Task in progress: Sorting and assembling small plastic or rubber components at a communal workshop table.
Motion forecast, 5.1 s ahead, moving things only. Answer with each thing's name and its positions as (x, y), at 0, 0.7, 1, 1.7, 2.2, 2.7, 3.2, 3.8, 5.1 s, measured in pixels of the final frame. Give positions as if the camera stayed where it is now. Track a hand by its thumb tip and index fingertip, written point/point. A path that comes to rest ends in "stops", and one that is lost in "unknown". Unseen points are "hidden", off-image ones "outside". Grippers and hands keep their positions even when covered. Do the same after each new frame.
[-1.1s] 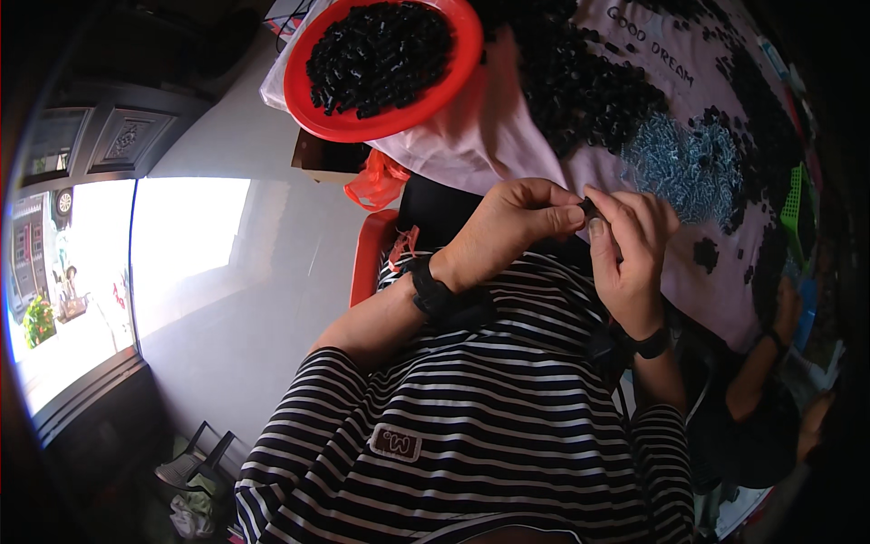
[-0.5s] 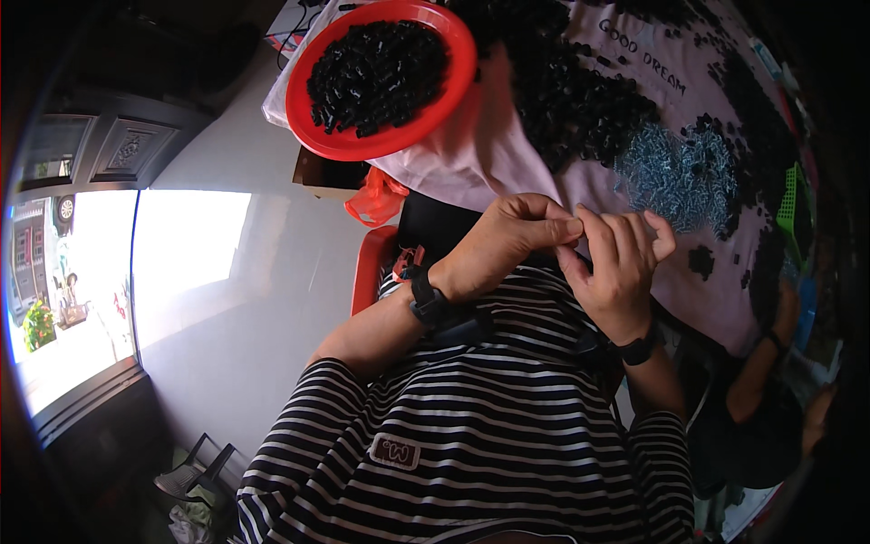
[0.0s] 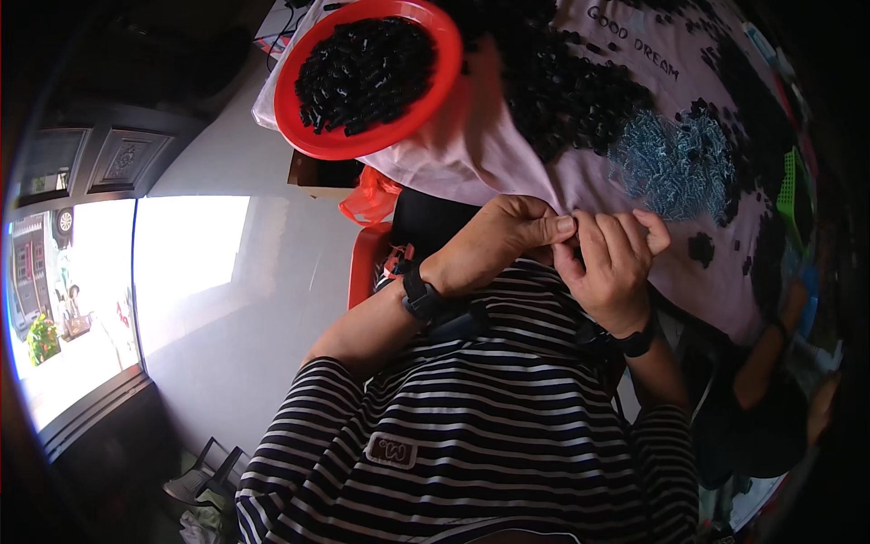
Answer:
small black plastic assembly: (574, 234) (577, 215) (571, 214) hidden hidden hidden hidden hidden hidden
small black plastic housing: hidden hidden hidden hidden hidden hidden (567, 181) (572, 206) (579, 207)
small bluish metal pin: hidden hidden hidden hidden hidden hidden (654, 203) (606, 192) hidden
left hand: (570, 219)/(569, 244) (570, 204)/(576, 229) (561, 206)/(569, 220) (551, 158)/(541, 153) (542, 161)/(539, 150) (550, 168)/(542, 160) (565, 188)/(558, 172) (574, 206)/(583, 200) (577, 218)/(573, 208)
right hand: (565, 232)/(576, 215) (568, 227)/(584, 202) (567, 227)/(582, 189) (626, 171)/(628, 166) (617, 172)/(620, 169) (628, 172)/(635, 171) (632, 180)/(633, 170) (609, 199)/(612, 185) (594, 189)/(589, 171)

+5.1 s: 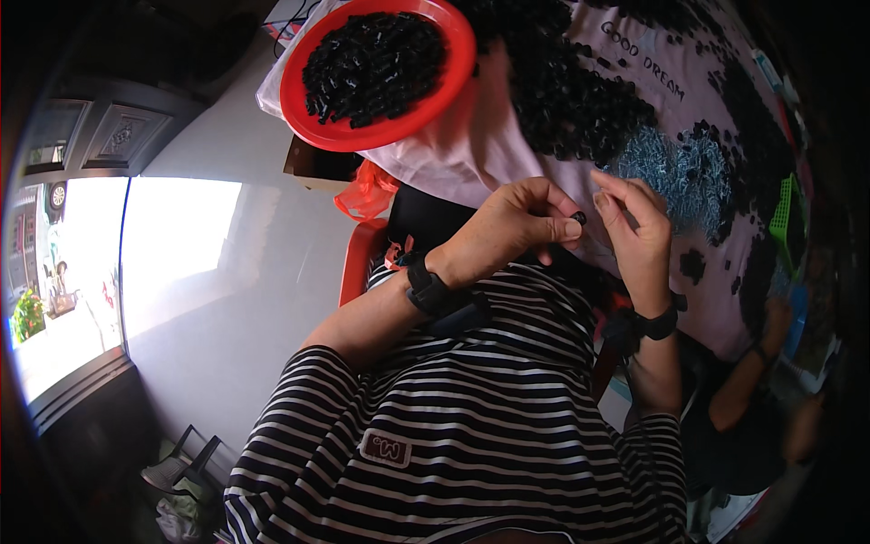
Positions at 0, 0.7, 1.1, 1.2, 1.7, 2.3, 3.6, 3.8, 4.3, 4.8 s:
small black plastic cap: hidden (593, 163) (585, 201) (590, 202) (612, 211) (587, 219) hidden hidden hidden hidden
left hand: (576, 228)/(573, 219) (567, 227)/(570, 212) (574, 228)/(586, 204) (576, 229)/(587, 207) (579, 230)/(582, 225) (580, 234)/(574, 223) (579, 217)/(578, 226) (581, 220)/(569, 236) (574, 210)/(566, 230) (418, 79)/(394, 41)
right hand: (595, 201)/(592, 183) (595, 169)/(595, 156) (594, 205)/(594, 192) (601, 205)/(601, 192) (614, 217)/(613, 200) (592, 219)/(590, 203) (575, 237)/(585, 203) (576, 235)/(587, 209) (566, 236)/(584, 200) (637, 215)/(642, 184)

